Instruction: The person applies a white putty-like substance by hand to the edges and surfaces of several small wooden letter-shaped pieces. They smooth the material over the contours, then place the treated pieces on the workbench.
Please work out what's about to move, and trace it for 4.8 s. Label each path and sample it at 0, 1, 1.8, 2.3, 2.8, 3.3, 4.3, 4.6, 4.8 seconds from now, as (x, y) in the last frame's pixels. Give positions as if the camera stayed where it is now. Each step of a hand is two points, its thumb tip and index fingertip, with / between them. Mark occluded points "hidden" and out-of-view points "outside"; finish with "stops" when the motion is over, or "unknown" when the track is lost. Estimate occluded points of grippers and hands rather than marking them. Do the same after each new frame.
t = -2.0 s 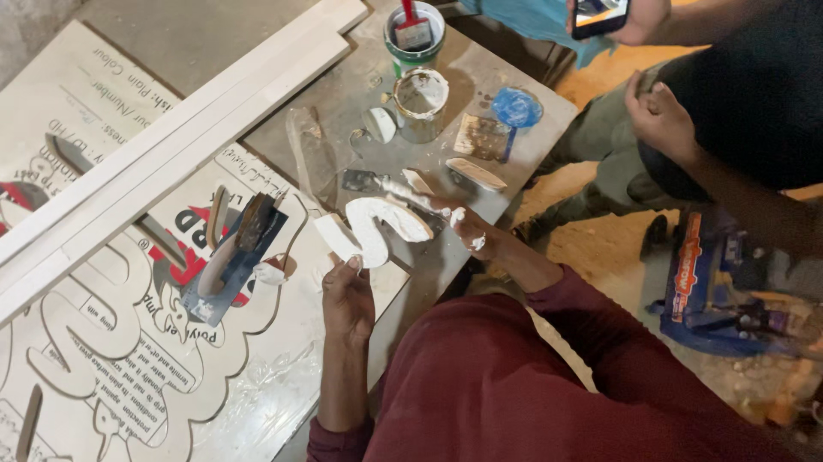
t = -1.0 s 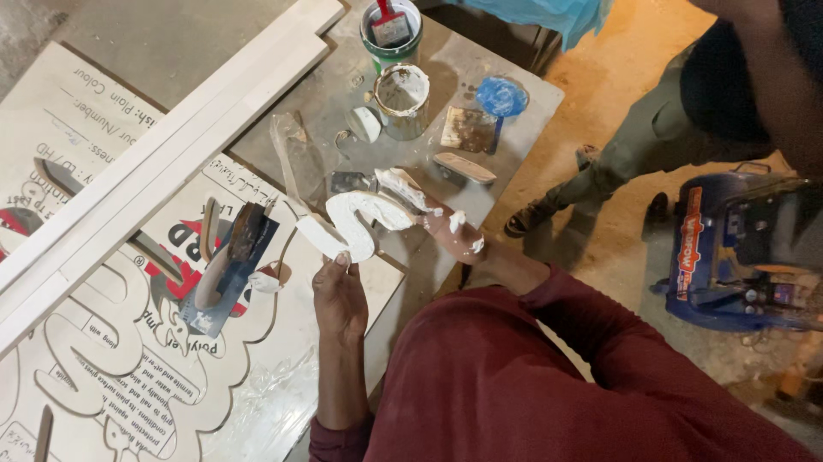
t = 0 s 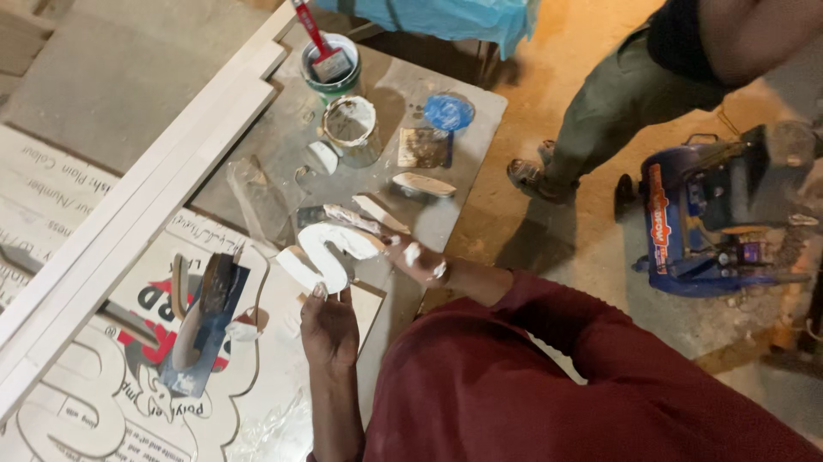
white S-shaped wooden letter piece: (327, 257) (327, 213) (312, 207) (305, 194) (308, 188) (321, 194) (329, 177) (336, 178) (325, 182)
left hand: (318, 295)/(315, 269) (324, 240)/(320, 214) (325, 189)/(307, 178) (320, 174)/(307, 165) (327, 161)/(322, 153) (326, 214)/(328, 206) (344, 208)/(330, 202) (356, 207)/(353, 207) (342, 215)/(338, 212)
right hand: (396, 260)/(364, 232) (434, 218)/(368, 178) (391, 157)/(350, 124) (372, 193)/(338, 162) (390, 205)/(355, 156) (426, 225)/(382, 189) (409, 216)/(377, 152) (379, 205)/(356, 141) (407, 204)/(389, 137)

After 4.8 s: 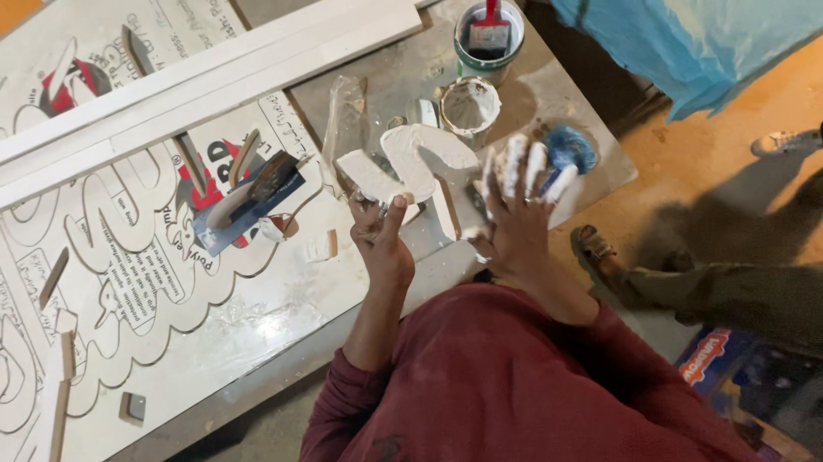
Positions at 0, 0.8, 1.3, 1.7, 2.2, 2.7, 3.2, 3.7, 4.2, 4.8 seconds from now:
white S-shaped wooden letter piece: (406, 162) (420, 214) (421, 191) (413, 164) (420, 163) (422, 166) (411, 166) (417, 171) (413, 179) (403, 210)
left hand: (402, 201)/(402, 194) (398, 233)/(419, 201) (401, 217)/(414, 195) (401, 202)/(411, 182) (409, 208)/(411, 205) (417, 206)/(407, 200) (412, 200)/(402, 191) (420, 203)/(412, 201) (412, 208)/(404, 206) (406, 244)/(385, 233)
right hand: (465, 229)/(492, 154) (529, 230)/(474, 181) (506, 232)/(459, 183) (515, 251)/(509, 201) (473, 179)/(458, 162) (480, 185)/(452, 161) (497, 189)/(470, 172) (487, 192)/(457, 167) (496, 213)/(461, 195) (447, 250)/(439, 180)

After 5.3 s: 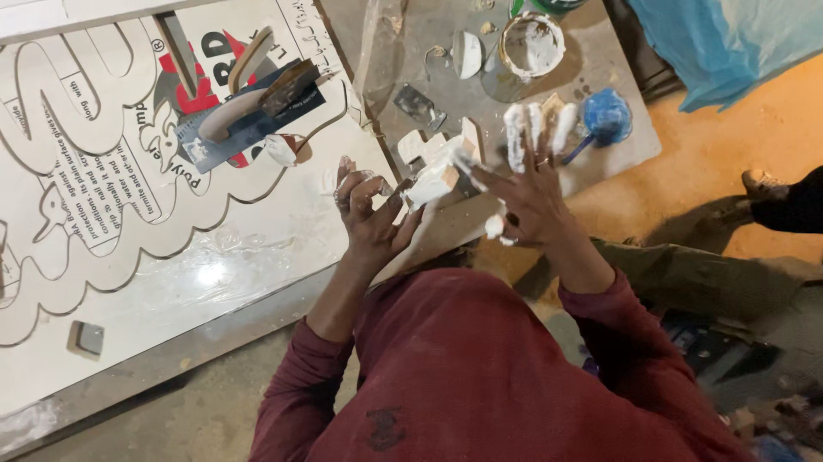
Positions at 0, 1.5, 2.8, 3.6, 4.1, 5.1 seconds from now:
white S-shaped wooden letter piece: (437, 173) (414, 162) (431, 225) (443, 154) (482, 164) (490, 153)
left hand: (419, 205)/(409, 185) (414, 199)/(396, 197) (399, 222)/(414, 217) (408, 185)/(403, 173) (460, 177)/(424, 165) (464, 166)/(450, 174)
right hand: (497, 218)/(474, 158) (435, 240)/(432, 177) (465, 181)/(440, 154) (561, 194)/(583, 152) (638, 146)/(676, 114) (647, 158)/(670, 118)

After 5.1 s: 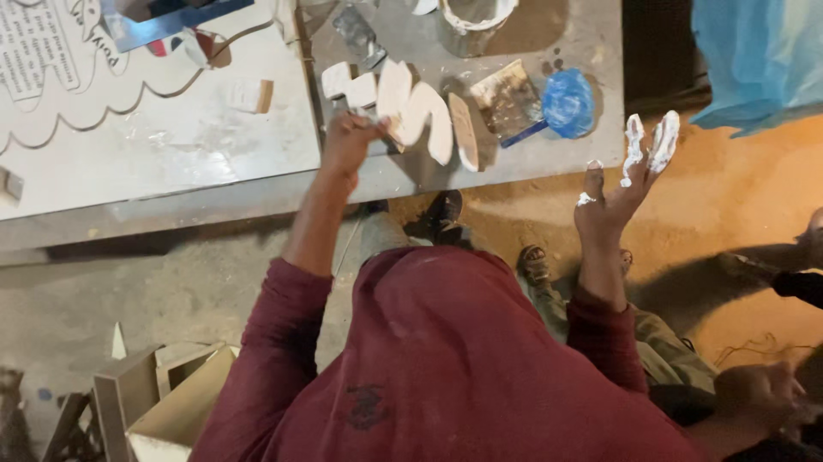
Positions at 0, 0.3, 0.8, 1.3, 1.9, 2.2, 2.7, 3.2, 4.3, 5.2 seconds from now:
white S-shaped wooden letter piece: (414, 110) (366, 35) (470, 94) (601, 10) (578, 25) stops
left hand: (392, 118)/(379, 123) (348, 33)/(317, 48) (426, 109)/(419, 90) (585, 4)/(572, 29) (521, 60)/(523, 75) (378, 163)/(387, 151) (266, 256)/(296, 247) (368, 194)/(387, 176) (345, 197)/(373, 178) (312, 217)/(348, 197)
right hand: (592, 165)/(628, 126) (580, 165)/(614, 125) (604, 190)/(644, 162) (621, 218)/(662, 197) (596, 183)/(621, 163) (579, 85)/(588, 43) (557, 89)/(554, 54) (678, 25)/outside (547, 100)/(551, 55) (550, 90)/(553, 52)

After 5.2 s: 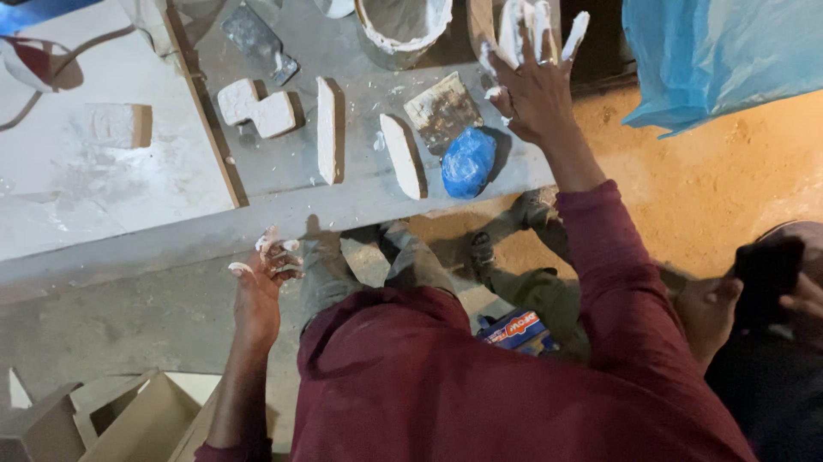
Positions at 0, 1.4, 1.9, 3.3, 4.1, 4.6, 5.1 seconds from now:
left hand: (231, 270)/(275, 231) (181, 314)/(229, 253) (171, 318)/(217, 257) (97, 316)/(134, 250) outside outside outside
right hand: (490, 96)/(490, 53) (496, 81)/(497, 26) (489, 78)/(502, 32) (587, 66)/(639, 31) (313, 118)/(369, 89) (226, 187)/(243, 154) (195, 231)/(189, 205)

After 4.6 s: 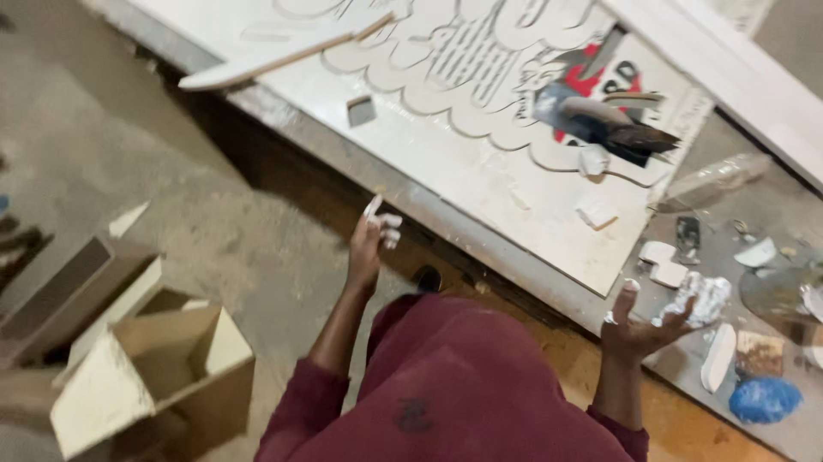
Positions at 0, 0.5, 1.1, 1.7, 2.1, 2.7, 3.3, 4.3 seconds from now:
left hand: (373, 219)/(377, 198) (345, 236)/(346, 212) (279, 158)/(267, 123) (300, 102)/(296, 72) (320, 78)/(332, 42) (321, 97)/(344, 60) (448, 63)/(457, 21) (474, 66)/(468, 15)
right hand: (633, 287)/(698, 291) (582, 288)/(634, 284) (504, 205)/(550, 203) (486, 160)/(516, 144) (433, 214)/(457, 225) (393, 217)/(414, 222) (430, 216)/(445, 212) (490, 242)/(507, 240)

